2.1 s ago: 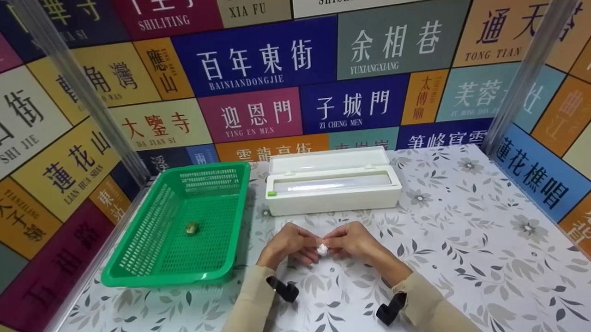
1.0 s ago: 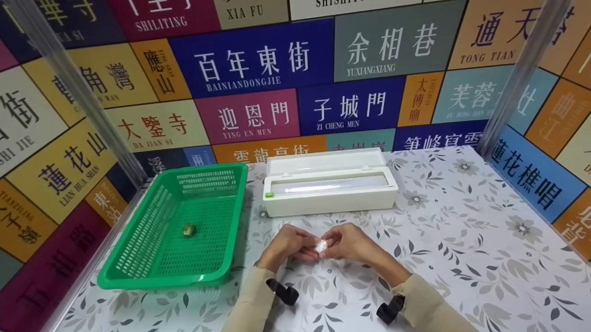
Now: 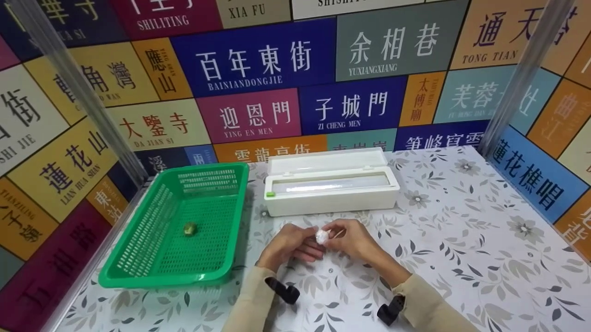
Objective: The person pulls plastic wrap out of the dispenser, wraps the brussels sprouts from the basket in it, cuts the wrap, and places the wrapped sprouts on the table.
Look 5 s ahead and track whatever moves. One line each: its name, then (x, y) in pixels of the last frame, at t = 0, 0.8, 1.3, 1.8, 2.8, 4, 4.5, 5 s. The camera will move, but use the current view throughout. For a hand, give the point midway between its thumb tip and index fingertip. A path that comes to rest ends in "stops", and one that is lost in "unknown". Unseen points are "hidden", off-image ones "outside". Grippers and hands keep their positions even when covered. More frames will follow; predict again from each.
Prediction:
plastic-wrapped brussels sprout: (322, 237) (320, 230) (322, 233) (321, 235) (299, 238) (298, 229) (324, 221) (378, 216)
left hand: (326, 231) (323, 221) (327, 223) (326, 227) (300, 232) (298, 227) (326, 218) (381, 212)
right hand: (330, 232) (330, 224) (328, 225) (326, 227) (309, 233) (305, 227) (332, 219) (385, 212)

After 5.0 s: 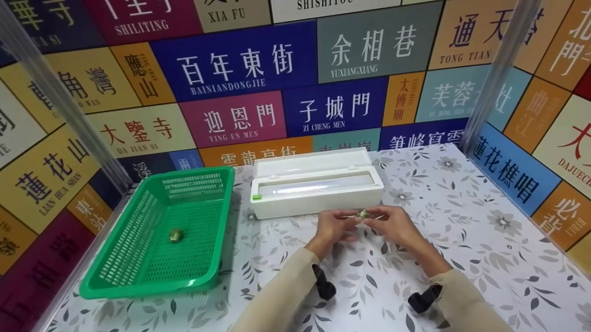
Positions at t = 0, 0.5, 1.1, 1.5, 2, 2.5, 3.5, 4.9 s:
plastic-wrapped brussels sprout: (363, 215) (404, 207) (426, 213) stops
left hand: (366, 211) (407, 205) (427, 209) (428, 214) (423, 214) (411, 222) (354, 223) (278, 192)
right hand: (369, 211) (411, 203) (432, 208) (436, 213) (440, 210) (434, 197) (389, 191) (363, 177)

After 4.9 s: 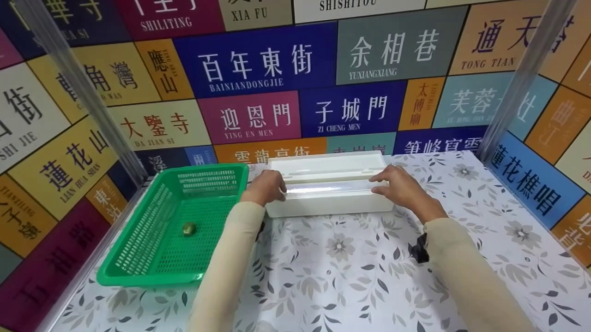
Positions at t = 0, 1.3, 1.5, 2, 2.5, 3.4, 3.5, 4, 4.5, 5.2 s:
left hand: (291, 192) (289, 186) (287, 180) (288, 171) (289, 168) (291, 170) (293, 173) (292, 174) (291, 173) (289, 169)
right hand: (377, 181) (378, 180) (378, 176) (376, 173) (374, 174) (374, 167) (374, 166) (378, 165) (377, 168) (377, 164)

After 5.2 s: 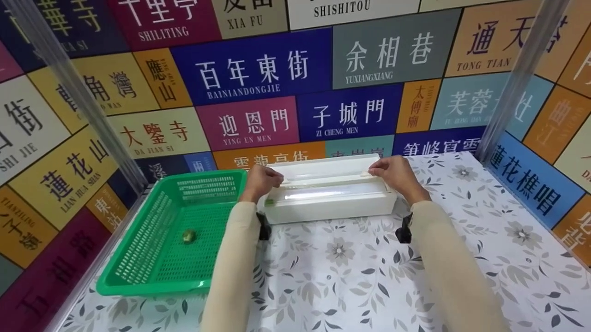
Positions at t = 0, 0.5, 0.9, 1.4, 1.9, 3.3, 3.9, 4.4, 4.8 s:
clear plastic wrap sheet: (326, 184) (327, 179) (327, 173) (326, 163) (325, 151) (328, 158) (336, 199) (338, 225) (341, 227)
left hand: (288, 174) (287, 165) (286, 153) (280, 137) (274, 117) (267, 132) (277, 206) (287, 245) (305, 243)
right hand: (375, 167) (379, 159) (382, 151) (385, 130) (388, 108) (398, 121) (417, 196) (418, 229) (418, 233)

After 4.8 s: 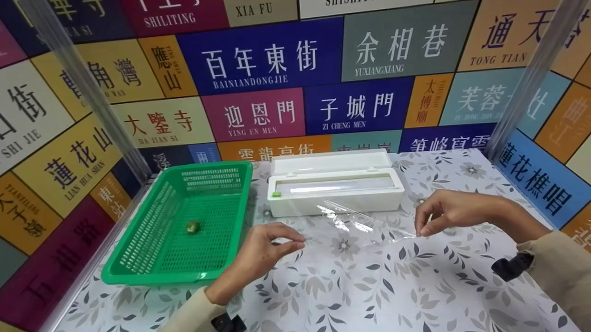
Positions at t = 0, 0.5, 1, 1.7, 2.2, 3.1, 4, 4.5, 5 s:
clear plastic wrap sheet: (349, 222) (348, 227) (340, 233) (339, 240) stops
left hand: (311, 238) (317, 252) (294, 267) (293, 278) (296, 279) (297, 275) (295, 262) (238, 189) (208, 173)
right hand: (427, 230) (427, 234) (415, 251) (406, 268) (402, 265) (409, 263) (409, 267) stops

